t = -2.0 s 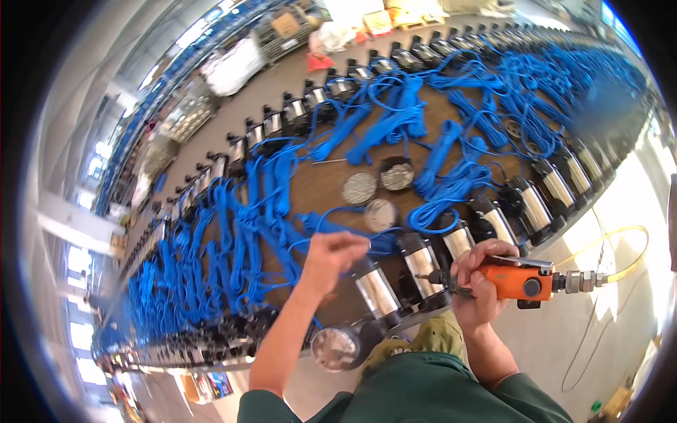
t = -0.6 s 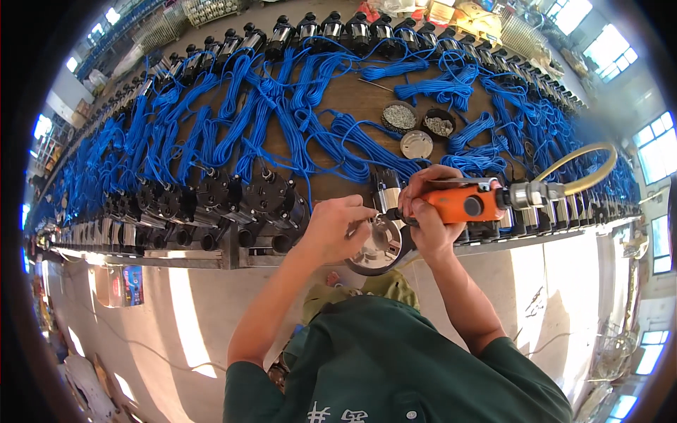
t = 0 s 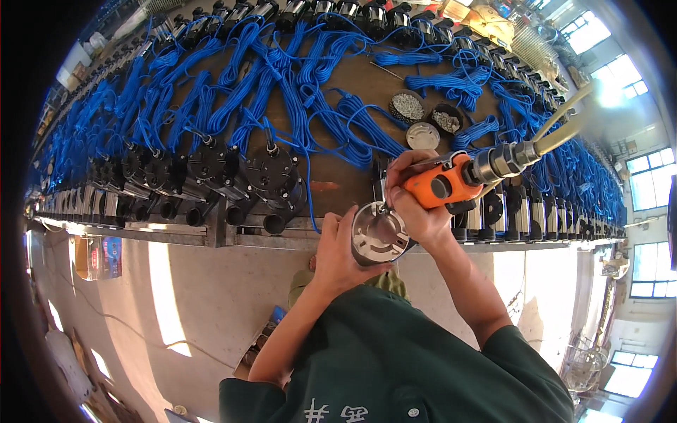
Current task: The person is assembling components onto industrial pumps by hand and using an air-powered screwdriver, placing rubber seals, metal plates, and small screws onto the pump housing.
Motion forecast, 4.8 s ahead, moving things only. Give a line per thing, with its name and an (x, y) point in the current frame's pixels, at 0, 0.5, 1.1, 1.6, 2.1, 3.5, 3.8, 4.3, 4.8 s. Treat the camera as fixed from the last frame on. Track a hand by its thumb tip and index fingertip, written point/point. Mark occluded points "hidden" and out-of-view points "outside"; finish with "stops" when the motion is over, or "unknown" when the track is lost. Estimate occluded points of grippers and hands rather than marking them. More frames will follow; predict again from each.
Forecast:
orange air screwdriver: (442, 182) (435, 183) (491, 252) (482, 271) (479, 277) (434, 239) (419, 234) (468, 262) (496, 266)
left hand: (387, 265)/(357, 208) (384, 260)/(361, 209) (332, 244)/(347, 232) (333, 246)/(353, 236) (340, 243)/(360, 239) (359, 254)/(353, 234) (316, 246)/(315, 234) (329, 242)/(342, 244) (376, 248)/(385, 247)
right hand: (395, 190)/(398, 168) (388, 189)/(395, 166) (437, 255)/(448, 211) (433, 272)/(445, 230) (421, 278)/(436, 243) (387, 239)/(393, 218) (373, 239)/(378, 217) (411, 254)/(427, 216) (450, 261)/(462, 223)

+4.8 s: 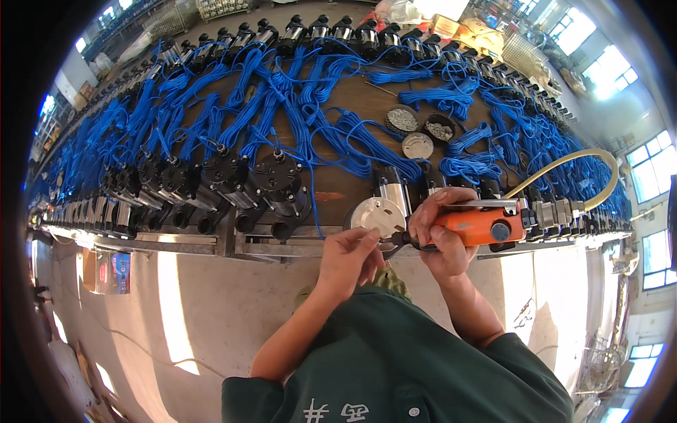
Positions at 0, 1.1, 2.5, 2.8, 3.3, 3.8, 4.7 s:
orange air screwdriver: (478, 225) (586, 243) (518, 205) stops
steel and black pump with metal plate: (378, 222) (392, 223) (424, 189) (360, 175) (337, 185) (346, 174) (346, 174)
steel and black pump: (392, 191) (392, 191) (392, 191) (392, 191) (389, 198) (388, 208) (429, 243)
left hand: (374, 237)/(383, 238) (391, 247)/(392, 200) (415, 244)/(380, 200) (363, 255)/(364, 248) (344, 226)/(340, 233) (347, 231)/(361, 236) (368, 250)/(370, 252)
right hand: (436, 229)/(444, 195) (548, 209)/(560, 192) (410, 191)/(379, 219) (353, 185)/(357, 171) (384, 231)/(388, 200) (408, 200)/(409, 195) (454, 223)/(448, 227)

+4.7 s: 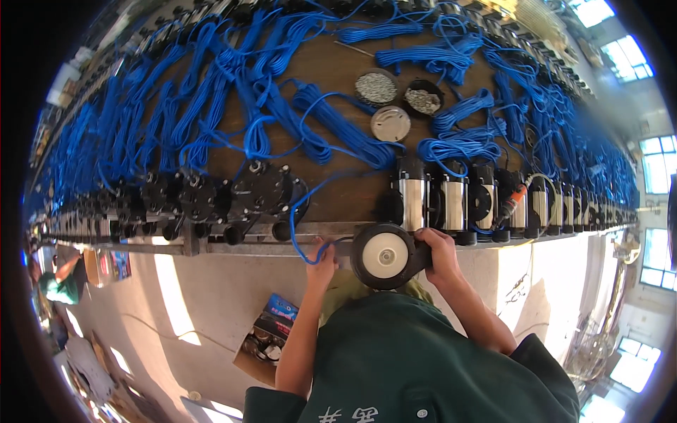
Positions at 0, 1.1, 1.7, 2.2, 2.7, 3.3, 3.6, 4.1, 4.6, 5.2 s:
orange air screwdriver: (515, 198) (515, 198) (515, 198) (515, 198) (515, 198) (521, 197) (508, 201) (545, 210) (577, 271) (577, 308)
round black cover plate: hidden (442, 229) (390, 255) stops
handful of small screws: hidden hidden hidden hidden hidden hidden (388, 83) (359, 86) (361, 86) (367, 90)
left hand: (330, 246)/(333, 246) (314, 268)/(319, 261) (363, 284)/(338, 264) (399, 283)/(370, 243) (398, 282)/(366, 246) (396, 191)/(380, 173) (390, 83)/(393, 80) (356, 77)/(359, 79) (357, 74)/(362, 79) (372, 95)/(366, 90)
right hand: (422, 232)/(415, 236) (473, 228)/(476, 225) (419, 249)/(422, 249) (412, 253)/(413, 228) (410, 253)/(412, 228) (504, 196)/(511, 200) (500, 203)/(511, 214) (559, 207)/(547, 195) (576, 245)/(576, 233) (577, 281)/(582, 266)

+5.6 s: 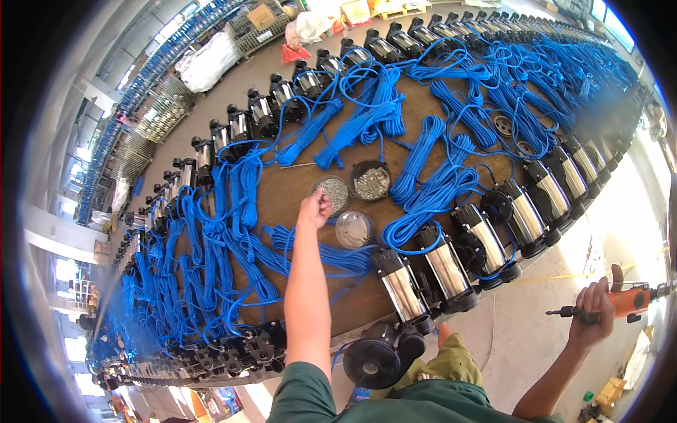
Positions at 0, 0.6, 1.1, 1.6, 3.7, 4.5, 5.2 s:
orange air screwdriver: (626, 302) (605, 384) outside (376, 403) outside outside outside
handful of small screws: (320, 198) (324, 245) (354, 366) (365, 345) (363, 393) (373, 388) (373, 376)
left hand: (321, 187)/(324, 193) (320, 234)/(327, 237) (343, 368)/(354, 361) (354, 342)/(353, 341) (354, 394)/(359, 390) (364, 389)/(371, 383) (371, 383)/(372, 373)
right hand: (606, 295)/(613, 264) (570, 350)/(578, 286) (392, 400)/(376, 369) (371, 359)/(363, 334) (355, 413)/(341, 393) (365, 419)/(354, 396) (370, 395)/(357, 385)

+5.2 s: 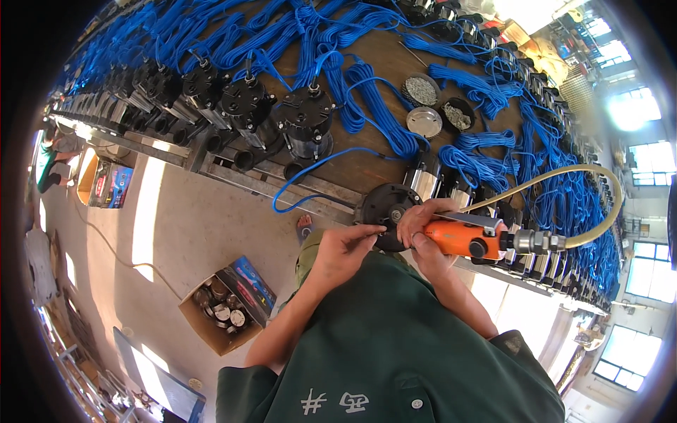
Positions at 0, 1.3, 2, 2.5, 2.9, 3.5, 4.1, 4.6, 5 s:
orange air screwdriver: (463, 238) (492, 235) (511, 224) (469, 183) (463, 186) (515, 207) (487, 269) (473, 270) (497, 267)
handful of small screws: (381, 231) (376, 230) (396, 201) (369, 190) (351, 182) (388, 200) (383, 214) (379, 225) (376, 234)
left hand: (373, 237)/(380, 228) (363, 207)/(373, 225) (393, 181)/(394, 203) (368, 173)/(374, 170) (344, 175)/(356, 170) (384, 180)/(401, 195) (398, 259)/(405, 242) (358, 234)/(367, 231) (367, 236)/(372, 235)
right hand: (415, 234)/(424, 212) (440, 232)/(452, 200) (465, 211)/(472, 180) (421, 175)/(427, 162) (415, 178)/(426, 156) (471, 197)/(474, 169) (446, 257)/(458, 235) (429, 256)/(437, 243) (442, 256)/(457, 227)

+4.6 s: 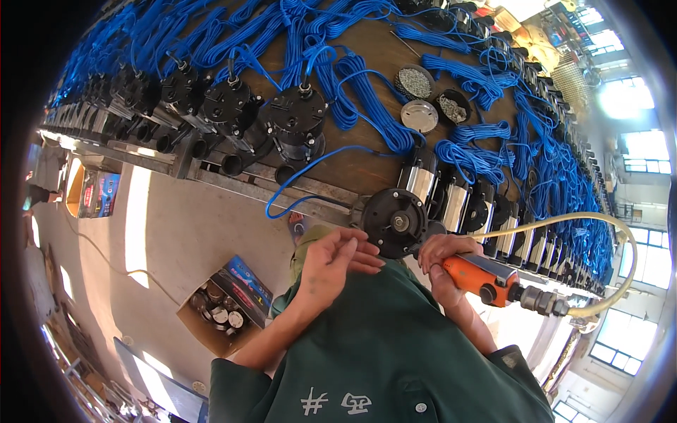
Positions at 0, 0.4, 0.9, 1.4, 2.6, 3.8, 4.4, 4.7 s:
orange air screwdriver: (478, 279) (504, 282) (520, 253) (500, 237) (532, 236) (549, 274) (501, 257) (483, 262)
handful of small screws: (380, 234) (376, 242) (381, 249) (381, 218) (383, 214) (437, 238) hidden hidden
left hand: (358, 242)/(366, 238) (368, 245)/(372, 243) (373, 247)/(377, 255) (375, 214)/(378, 230) (369, 208)/(377, 206) (430, 229)/(436, 234) (416, 249)/(427, 227) (302, 422)/outside
right hand: (433, 265)/(442, 253) (450, 271)/(465, 242) (476, 259)/(479, 220) (442, 233)/(454, 197) (487, 228)/(491, 188) (527, 268)/(534, 240) (464, 240)/(481, 219) (449, 242)/(459, 226)

